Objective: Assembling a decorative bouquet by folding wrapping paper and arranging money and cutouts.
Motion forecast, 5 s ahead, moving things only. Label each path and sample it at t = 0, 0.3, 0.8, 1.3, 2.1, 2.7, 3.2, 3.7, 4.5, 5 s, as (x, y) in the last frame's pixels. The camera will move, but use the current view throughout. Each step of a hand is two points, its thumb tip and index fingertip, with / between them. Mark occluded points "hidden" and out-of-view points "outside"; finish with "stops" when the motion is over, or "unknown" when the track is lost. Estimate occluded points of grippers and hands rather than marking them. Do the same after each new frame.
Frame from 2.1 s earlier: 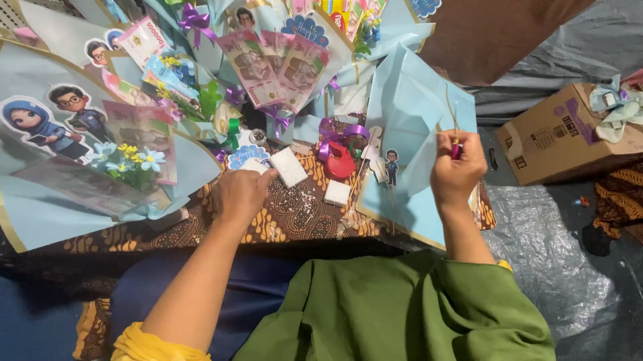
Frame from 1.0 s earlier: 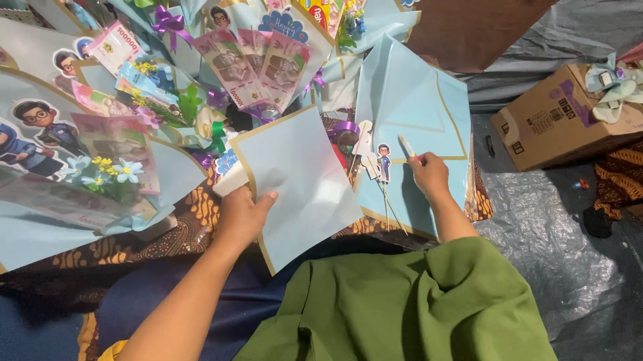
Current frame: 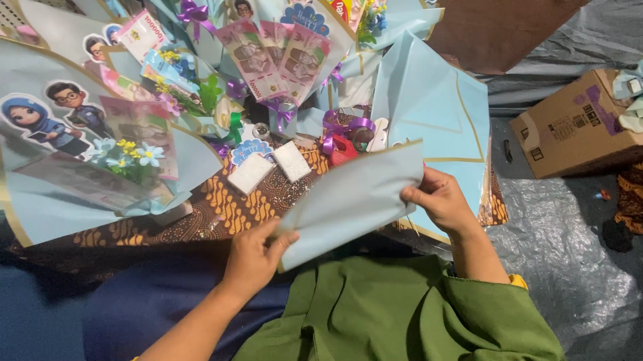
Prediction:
small gold-edged blue wrapping sheet: (352, 203) (393, 153) (400, 148) (379, 147) stops
large money bouquet with couple cutout: (98, 140) (98, 140) (98, 140) (36, 149) (18, 140) (21, 144) (58, 143) (63, 146) outside outside
pink banknote in clear sleeve: hidden hidden hidden hidden hidden hidden (224, 203) (238, 209) (255, 190) (255, 190)
left hand: (294, 236)/(290, 229) (251, 211)/(237, 203) (214, 207)/(152, 219) (171, 197)/(151, 203) (155, 205)/(143, 207) (157, 204)/(139, 209) (168, 200)/(142, 203) (159, 197)/(132, 203) (115, 194)/(80, 202) (127, 197)/(101, 205)
right hand: (403, 193)/(402, 180) (446, 145)/(450, 145) (444, 138)/(471, 136) (307, 171)/(307, 148) (175, 191)/(179, 179) (188, 194)/(193, 195) (264, 214)/(262, 207) (273, 208)/(275, 202) (163, 196)/(145, 192) (159, 186)/(173, 191)

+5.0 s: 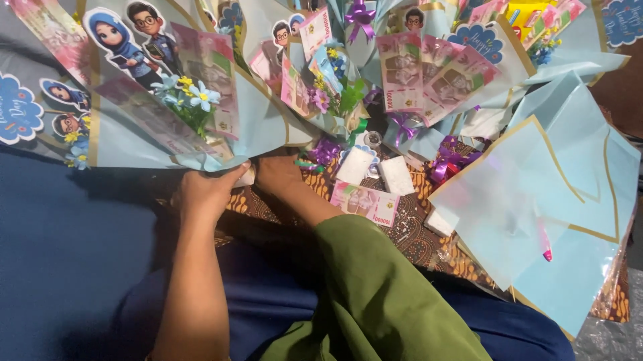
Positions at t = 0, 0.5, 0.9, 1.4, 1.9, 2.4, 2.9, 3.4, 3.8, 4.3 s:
small gold-edged blue wrapping sheet: (507, 199) (507, 199) (507, 199) (507, 199) (509, 204) (513, 195) (597, 173) (554, 163) (486, 154) (501, 178)
large money bouquet with couple cutout: (176, 85) (176, 89) (202, 99) (205, 101) (216, 115) stops
pink banknote in clear sleeve: (364, 204) (364, 204) (364, 204) (364, 204) (364, 204) (364, 204) (358, 209) (360, 203) (357, 205) (343, 170)
left hand: (244, 171)/(217, 169) (242, 174)/(214, 173) (253, 177)/(226, 173) (247, 190)/(216, 197) (270, 214)/(243, 219) (348, 241)/(335, 227) (357, 231)/(357, 205) (344, 210)/(349, 182) (350, 203)/(357, 184) (336, 168)/(325, 174)
right hand: (258, 163)/(266, 169) (262, 192)/(256, 176) (274, 200)/(271, 190) (353, 233)/(352, 223) (421, 227)/(441, 189) (457, 239)/(465, 208) (558, 214)/(555, 210) (501, 201)/(492, 194) (460, 212)/(458, 198) (454, 208)/(454, 201)

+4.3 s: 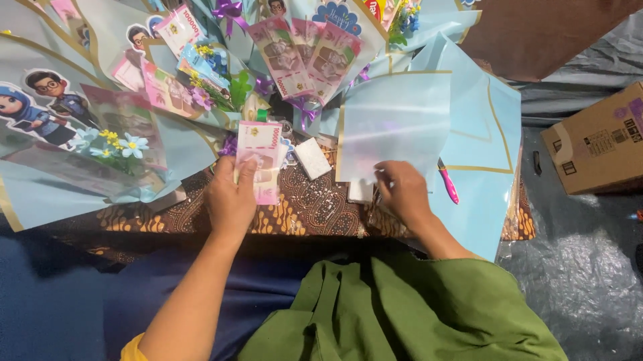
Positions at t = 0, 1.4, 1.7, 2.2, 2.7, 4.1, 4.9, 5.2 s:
pink banknote in clear sleeve: (258, 161) (247, 165) (274, 171) (292, 201) (257, 176) (274, 186) stops
cartoon man cutout on a stick: hidden hidden (357, 177) (376, 134) (384, 94) (377, 109) stops
stack of blue wrapping paper: (467, 150) (467, 150) (467, 150) (467, 150) (467, 150) (463, 155) (470, 143) (474, 130)
left hand: (252, 161)/(245, 170) (251, 176)/(255, 176) (274, 186)/(268, 203) (255, 189)/(288, 175) (254, 176)/(219, 144) (274, 184)/(270, 172) stops
right hand: (380, 174)/(378, 167) (417, 231)/(424, 236) (399, 224)/(393, 221) (368, 194)/(367, 194) (373, 150)/(372, 145) (498, 242)/(509, 250) (525, 189)/(509, 197) (524, 169)/(511, 176)

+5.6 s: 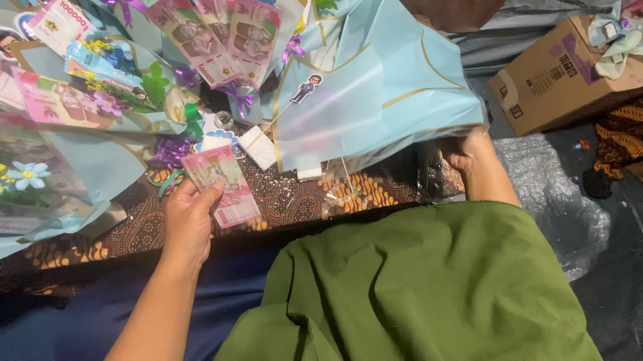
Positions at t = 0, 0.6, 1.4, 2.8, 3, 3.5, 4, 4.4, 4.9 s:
pink banknote in clear sleeve: (221, 187) (227, 187) (227, 187) (235, 184) (233, 183) (229, 184) (228, 187) (228, 189) (217, 180)
stack of blue wrapping paper: (412, 85) (410, 72) (410, 117) (412, 102) (418, 103) (408, 98) (410, 101) (402, 106) (402, 106)
cardboard-wrapped foam block: hidden hidden hidden hidden hidden hidden hidden (474, 148) (335, 132)
flower sprig with green ribbon: hidden hidden hidden hidden hidden hidden hidden (470, 125) (331, 165)
left hand: (218, 186)/(213, 174) (224, 189)/(219, 177) (224, 188)/(219, 177) (238, 188)/(235, 178) (235, 188)/(233, 175) (233, 187)/(232, 177) (231, 189)/(233, 179) (228, 190)/(230, 179) (222, 174)/(177, 140)
right hand: (457, 118)/(447, 117) (449, 104)/(444, 101) (455, 191)/(464, 193) (443, 118)/(442, 120) (435, 123)/(436, 122) (435, 144)/(439, 132) (460, 184)/(464, 156) (464, 178)/(503, 124) (344, 142)/(337, 128)

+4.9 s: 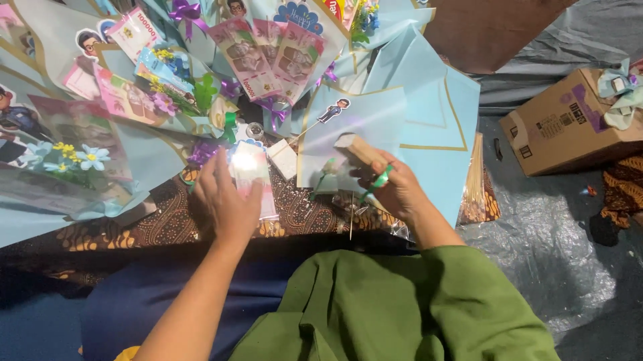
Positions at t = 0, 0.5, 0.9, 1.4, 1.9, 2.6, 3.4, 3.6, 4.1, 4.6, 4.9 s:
cartoon man cutout on a stick: (334, 111) (334, 111) (334, 111) (334, 111) (334, 111) (334, 111) (334, 111) (334, 111) (333, 116) (349, 87) (390, 93)
cardboard-wrapped foam block: (362, 153) (302, 193) (240, 184) (230, 193) (214, 195) (236, 195) (236, 193) (232, 189) (227, 190) (264, 210) (294, 225)
flower sprig with green ribbon: (357, 183) (306, 201) (340, 164) (419, 154) (415, 156) (417, 154) (406, 148) (408, 154) stops
left hand: (254, 180)/(220, 145) (309, 209)/(296, 182) (231, 172)/(221, 169) (223, 176)/(224, 158) (207, 180)/(200, 151) (252, 191)/(227, 169) (239, 192)/(224, 174) (233, 187)/(218, 171) (225, 181)/(213, 169) (265, 205)/(256, 191) (295, 228)/(287, 207)
right hand: (369, 163)/(363, 149) (324, 211)/(310, 201) (390, 146)/(395, 144) (446, 154)/(446, 145) (452, 151)/(450, 144) (418, 168)/(413, 163) (423, 148)/(427, 130) (352, 158)/(352, 145) (294, 152)/(294, 143) (340, 135)/(346, 132) (398, 154)/(401, 150)

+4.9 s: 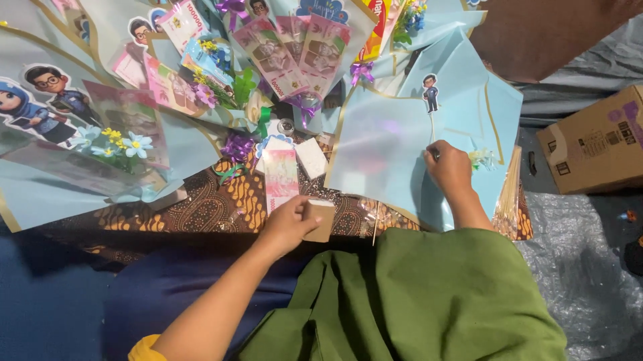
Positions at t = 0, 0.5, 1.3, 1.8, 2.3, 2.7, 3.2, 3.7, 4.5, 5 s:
small gold-edged blue wrapping sheet: (379, 146) (380, 149) (404, 142) (371, 141) (476, 107) (447, 143) (373, 184) (363, 184) (364, 216) (402, 179)
cartoon man cutout on a stick: (430, 93) (430, 118) stops
cardboard-wrapped foam block: (318, 221) (311, 206) (311, 201) (287, 194) (276, 196) (287, 201) (308, 203) (300, 198) hidden hidden
left hand: (319, 223)/(312, 202) (310, 204)/(299, 179) (303, 190)/(298, 180) (282, 177)/(282, 171) (277, 188)/(269, 172) (286, 188)/(280, 179) (311, 202)/(300, 182) (322, 197)/(299, 177) (342, 236)/(334, 202) (335, 215)/(322, 188)
right hand: (428, 156)/(431, 152) (350, 198)/(375, 151) (414, 155)/(401, 159) (359, 183)/(349, 169) (511, 138)/(503, 134) (450, 151)/(440, 138) (324, 201)/(326, 194) (324, 210)/(316, 185) (365, 157)/(372, 160) (404, 135)/(429, 113)

